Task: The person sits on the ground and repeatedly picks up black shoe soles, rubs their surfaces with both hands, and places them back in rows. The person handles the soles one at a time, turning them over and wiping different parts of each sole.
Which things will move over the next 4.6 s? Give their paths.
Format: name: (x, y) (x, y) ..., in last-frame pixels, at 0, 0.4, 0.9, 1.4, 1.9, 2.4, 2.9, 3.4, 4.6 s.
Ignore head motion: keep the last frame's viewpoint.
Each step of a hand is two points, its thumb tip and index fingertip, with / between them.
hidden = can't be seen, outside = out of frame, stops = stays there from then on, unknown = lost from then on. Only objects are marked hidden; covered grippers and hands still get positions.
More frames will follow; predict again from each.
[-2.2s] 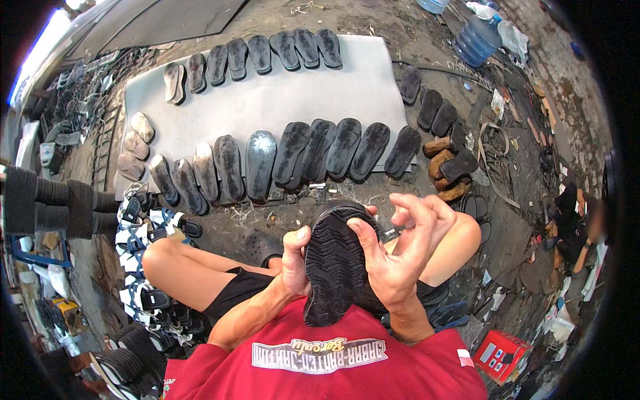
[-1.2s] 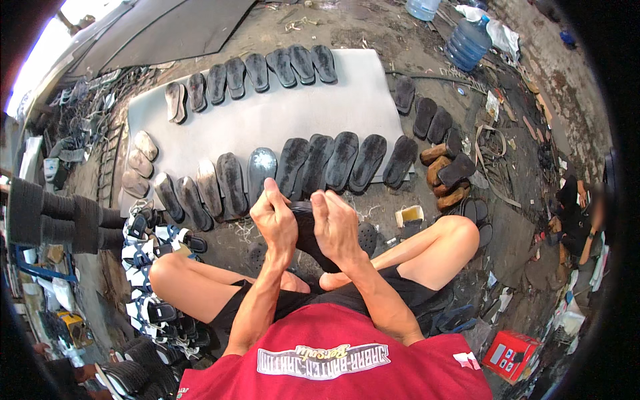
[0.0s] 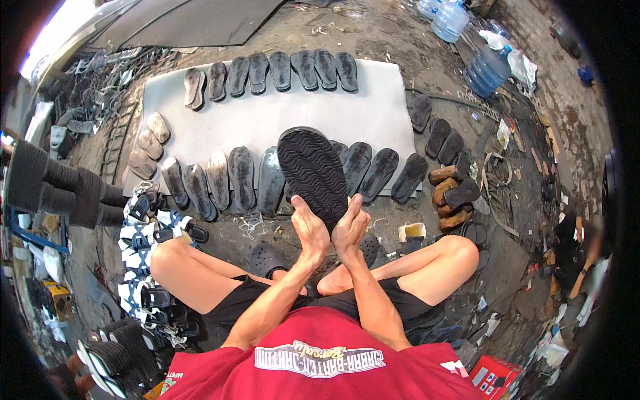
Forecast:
black sandal sole with wavy tread: (314, 178) (302, 174) (295, 199) (295, 213) (303, 222) (511, 224) (469, 239) (481, 248) (481, 248)
thick black sandal sole: (348, 78) (348, 78) (348, 78) (348, 78) (348, 78) (348, 78) (348, 78) (348, 78) (319, 123)
thin black treaded outsole: (347, 71) (347, 71) (347, 71) (347, 71) (347, 71) (347, 71) (347, 71) (347, 71) (329, 121)
left hand: (291, 196)/(312, 214) (285, 192)/(297, 194) (279, 181)/(299, 190) (254, 172)/(277, 196) (261, 161)/(275, 181) (318, 175)/(321, 176) (284, 192)/(285, 194) (282, 196)/(289, 204) (319, 201)/(312, 168)
right hand: (355, 195)/(343, 199) (347, 193)/(341, 209) (326, 215)/(327, 214) (304, 221)/(313, 215) (318, 248)/(328, 209) (497, 243)/(513, 232) (464, 260)/(476, 244) (482, 232)/(490, 231) (348, 142)/(335, 143)

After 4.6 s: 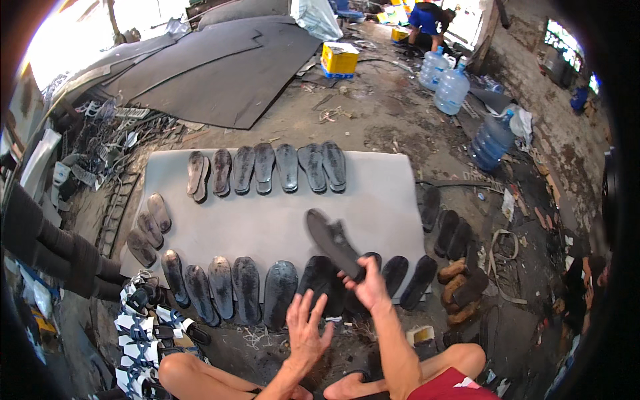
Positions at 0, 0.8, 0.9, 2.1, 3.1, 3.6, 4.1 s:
thick black sandal sole: (333, 245) (307, 385) (300, 384) outside outside outside (321, 397)
thin black treaded outsole: (343, 243) (388, 356) (389, 353) outside outside (307, 398) (320, 391)
left hand: (330, 327)/(325, 299) (282, 348)/(309, 327) (270, 345)/(300, 326) (253, 370)/(292, 321) (264, 360)/(300, 336) (301, 360)/(310, 320) (211, 372)/(274, 364)
right hand: (361, 261)/(348, 260) (393, 341)/(379, 334) (401, 337)/(382, 334) outside/(318, 392) outside/(319, 382) outside/(315, 375) (391, 347)/(387, 341)

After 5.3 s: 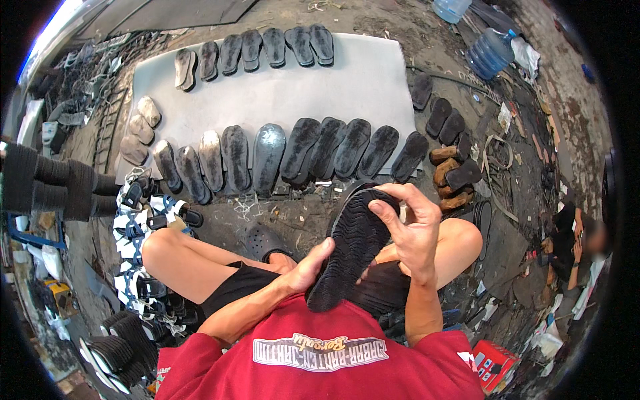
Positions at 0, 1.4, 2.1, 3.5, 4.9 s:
thick black sandal sole: (350, 246) (326, 222) (325, 223) (346, 149) hidden
thin black treaded outsole: (352, 245) (326, 223) (326, 225) (348, 149) hidden
left hand: (326, 233)/(369, 247) (303, 182)/(308, 190) (295, 165)/(304, 193) (299, 184)/(311, 177) (340, 228)/(334, 239)
right hand: (372, 205)/(378, 191) (343, 189)/(338, 202) (338, 180)/(334, 193) (350, 179)/(341, 174) (392, 119)/(395, 108)

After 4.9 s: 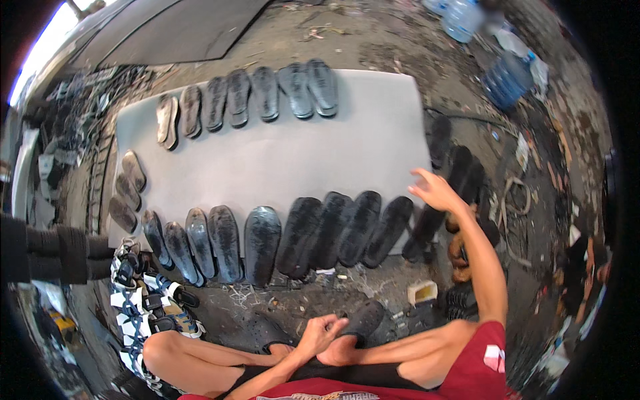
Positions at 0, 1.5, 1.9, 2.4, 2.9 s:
thick black sandal sole: (323, 95) (322, 364) (299, 334) (275, 308) (284, 318)
thin black glossy outsole: (321, 86) (316, 367) (309, 338) (374, 311) (349, 306)
left hand: (343, 321)/(336, 329) (317, 367)/(321, 346) (305, 357)/(303, 313) (235, 330)/(258, 290) (220, 338)/(243, 292)
right hand: (411, 191)/(415, 173) (346, 398)/(330, 362) (325, 381)/(315, 357) (401, 313)/(354, 332) (386, 341)/(323, 331)

